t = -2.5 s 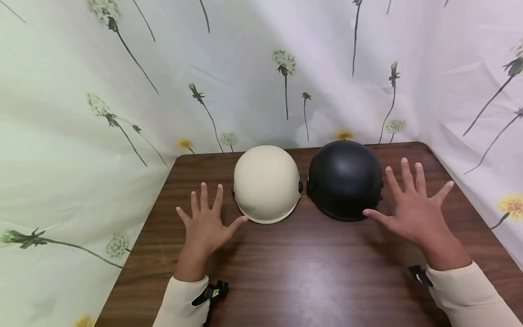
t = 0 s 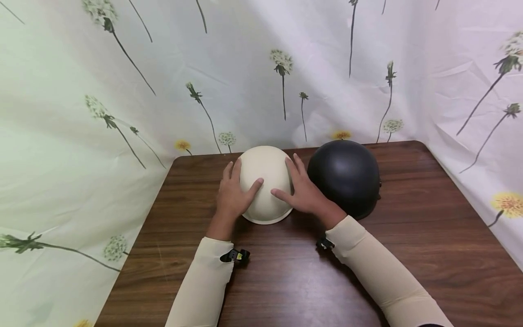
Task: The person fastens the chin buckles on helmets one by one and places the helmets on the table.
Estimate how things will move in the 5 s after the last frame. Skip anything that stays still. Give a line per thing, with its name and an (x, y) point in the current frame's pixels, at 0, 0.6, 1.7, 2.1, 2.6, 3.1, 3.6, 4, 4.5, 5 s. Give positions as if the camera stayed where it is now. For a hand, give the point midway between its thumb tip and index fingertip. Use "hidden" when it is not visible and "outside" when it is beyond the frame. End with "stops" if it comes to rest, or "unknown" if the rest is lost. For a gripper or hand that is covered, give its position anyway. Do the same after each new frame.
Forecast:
left hand: (240, 168) (245, 170) (241, 167) (240, 165) (238, 170) (237, 173) (239, 168) (238, 167) (232, 175) (229, 168)
right hand: (270, 173) (270, 179) (264, 179) (261, 174) (256, 175) (250, 177) (245, 180) (254, 173) (263, 175) (257, 182)

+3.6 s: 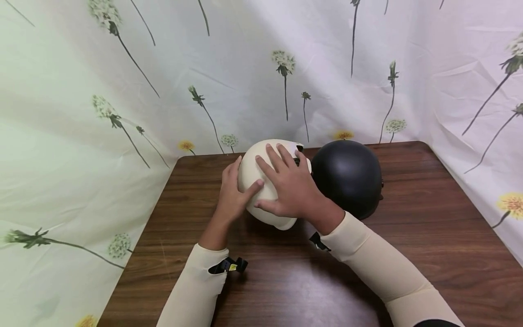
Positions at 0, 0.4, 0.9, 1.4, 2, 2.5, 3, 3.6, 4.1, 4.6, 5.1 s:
cream helmet: (272, 183) (271, 182) (268, 182) (261, 182) (254, 189) (260, 195) stops
left hand: (241, 168) (240, 168) (234, 176) (231, 169) (214, 164) (223, 169) (231, 170) (237, 180) (235, 181) (230, 184) (229, 180)
right hand: (246, 180) (255, 174) (264, 175) (258, 183) (260, 188) (265, 186) (272, 184) (278, 180) (285, 175) stops

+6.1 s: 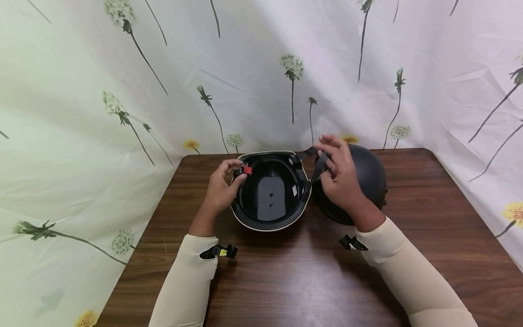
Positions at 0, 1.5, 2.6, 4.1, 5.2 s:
right hand: (310, 157) (300, 169) (326, 172) (327, 147) (307, 160)

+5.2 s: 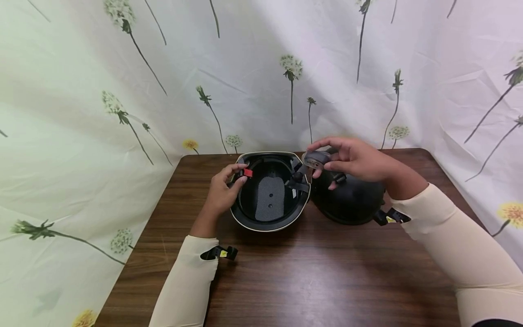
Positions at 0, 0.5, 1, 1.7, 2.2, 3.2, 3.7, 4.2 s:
right hand: (306, 160) (308, 157) (308, 164) (288, 155) (272, 172) (260, 171) (253, 171) (251, 173)

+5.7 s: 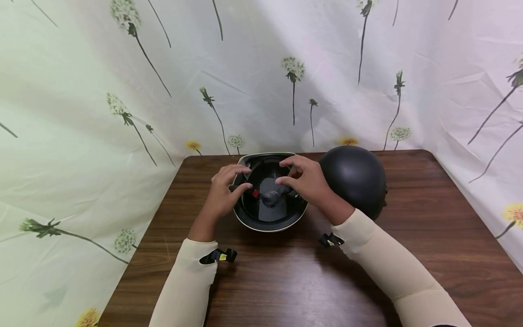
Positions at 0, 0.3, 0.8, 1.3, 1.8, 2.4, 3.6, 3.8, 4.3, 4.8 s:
left hand: (241, 178) (237, 180) (233, 185) (233, 189) (235, 187) (241, 192) (240, 195) (241, 192) (266, 202) (279, 215)
right hand: (268, 173) (277, 174) (283, 177) (284, 181) (291, 176) (293, 170) (290, 176) stops

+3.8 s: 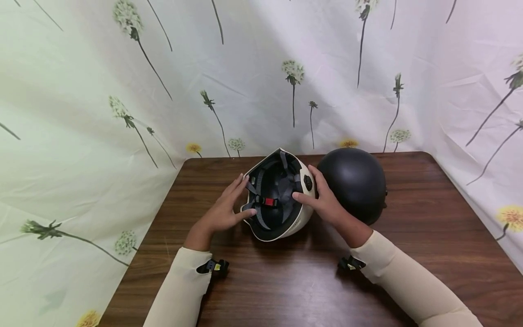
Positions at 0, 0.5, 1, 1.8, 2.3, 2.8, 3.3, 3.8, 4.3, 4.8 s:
cream helmet: (279, 195) (279, 195) (278, 194) (285, 192) (291, 190) (288, 188) (285, 188) (281, 191) stops
left hand: (241, 194) (266, 203) (279, 216) (275, 210) (267, 201) (254, 195) (247, 194) (241, 199) (244, 205) (246, 203)
right hand: (292, 178) (290, 178) (291, 180) (293, 180) (296, 175) (303, 171) (301, 174) (295, 178) (294, 180) (292, 182)

